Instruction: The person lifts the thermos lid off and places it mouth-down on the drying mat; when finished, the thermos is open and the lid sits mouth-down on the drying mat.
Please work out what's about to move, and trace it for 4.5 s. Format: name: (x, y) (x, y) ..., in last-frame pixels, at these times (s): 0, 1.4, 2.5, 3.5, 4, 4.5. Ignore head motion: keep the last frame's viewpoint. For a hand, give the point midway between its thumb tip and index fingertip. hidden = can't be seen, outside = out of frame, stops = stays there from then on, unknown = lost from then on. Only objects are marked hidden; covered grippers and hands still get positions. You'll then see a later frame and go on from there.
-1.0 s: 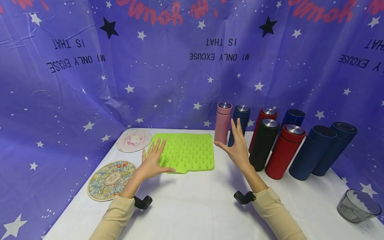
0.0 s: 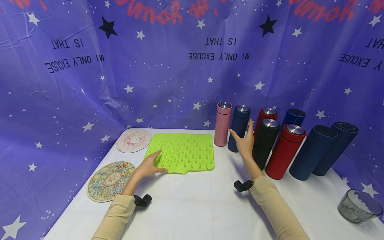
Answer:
dark blue thermos body: (238, 131) (232, 136) (226, 157) (227, 161) (229, 154) (226, 159)
dark blue thermos lid: (242, 110) (235, 113) (202, 147) (201, 154) (202, 146) (201, 151)
left hand: (162, 160) (167, 156) (204, 152) (202, 157) (204, 146) (203, 153)
right hand: (240, 124) (233, 129) (218, 157) (219, 162) (219, 156) (220, 160)

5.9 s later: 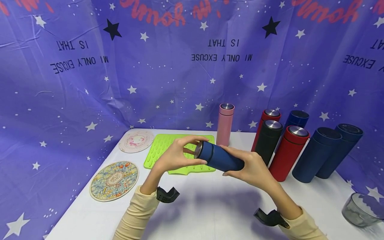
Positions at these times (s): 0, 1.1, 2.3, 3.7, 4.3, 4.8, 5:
dark blue thermos body: (229, 160) (228, 159) (229, 161) (227, 153) (233, 152) (234, 142) (234, 140)
dark blue thermos lid: (204, 151) (203, 149) (204, 152) (196, 142) (179, 135) (167, 134) (164, 134)
left hand: (206, 152) (205, 151) (206, 154) (196, 142) (180, 135) (168, 133) (164, 132)
right hand: (222, 162) (222, 161) (223, 163) (225, 156) (228, 145) (234, 135) (236, 133)

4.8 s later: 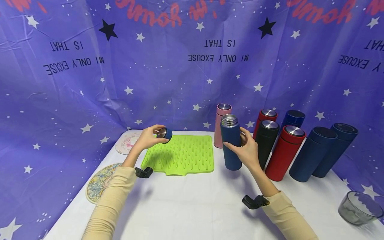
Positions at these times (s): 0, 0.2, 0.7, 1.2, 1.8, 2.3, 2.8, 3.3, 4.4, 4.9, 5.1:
dark blue thermos body: (232, 143) (231, 140) (232, 135) (235, 132) (238, 131) (237, 132) stops
left hand: (165, 134) (162, 133) (158, 134) (159, 137) (159, 137) (157, 134) (159, 142) (161, 162) (161, 164) unknown
right hand: (232, 135) (233, 134) (235, 131) (237, 127) (240, 126) (241, 127) (239, 130) (231, 134) (215, 107) (219, 109) (220, 110)

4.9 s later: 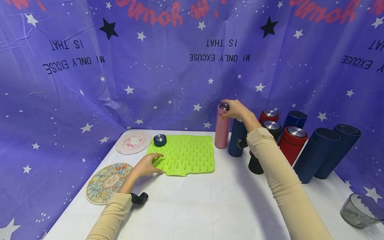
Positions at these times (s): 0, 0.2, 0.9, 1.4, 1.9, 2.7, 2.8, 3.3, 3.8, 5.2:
pink thermos body: (222, 130) (222, 130) (221, 129) (219, 138) (222, 163) (219, 171) (219, 171) (219, 170) (217, 171) (224, 161)
pink thermos lid: (224, 109) (223, 109) (222, 108) (224, 114) (226, 139) (222, 147) (222, 147) (222, 147) (219, 145) (199, 154)
right hand: (220, 109) (221, 111) (220, 109) (219, 114) (222, 140) (220, 147) (222, 147) (226, 158) (221, 161) (217, 162)

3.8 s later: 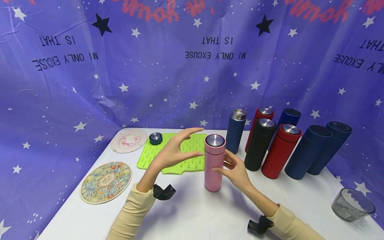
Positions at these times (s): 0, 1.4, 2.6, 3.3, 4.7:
pink thermos body: (214, 169) (220, 159) (224, 155) (221, 159) (225, 156)
pink thermos lid: (215, 143) (195, 153) (196, 146) stops
left hand: (201, 142) (198, 156) (200, 148) stops

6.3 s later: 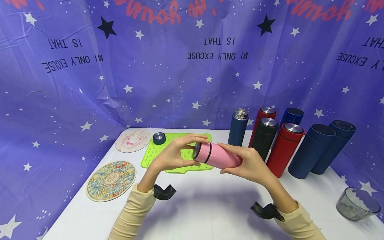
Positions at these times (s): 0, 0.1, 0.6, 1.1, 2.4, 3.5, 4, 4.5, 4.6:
pink thermos body: (226, 158) (226, 157) (228, 154) (227, 153) (227, 154) (224, 147) (231, 147) (226, 140) (225, 140)
pink thermos lid: (202, 152) (201, 151) (200, 146) (198, 145) (198, 148) (187, 135) (181, 135) (176, 133) (176, 133)
left hand: (202, 154) (202, 153) (201, 145) (199, 143) (199, 149) (187, 135) (182, 135) (178, 133) (178, 133)
right hand: (220, 160) (219, 160) (219, 156) (217, 155) (216, 157) (223, 150) (225, 139) (224, 132) (223, 132)

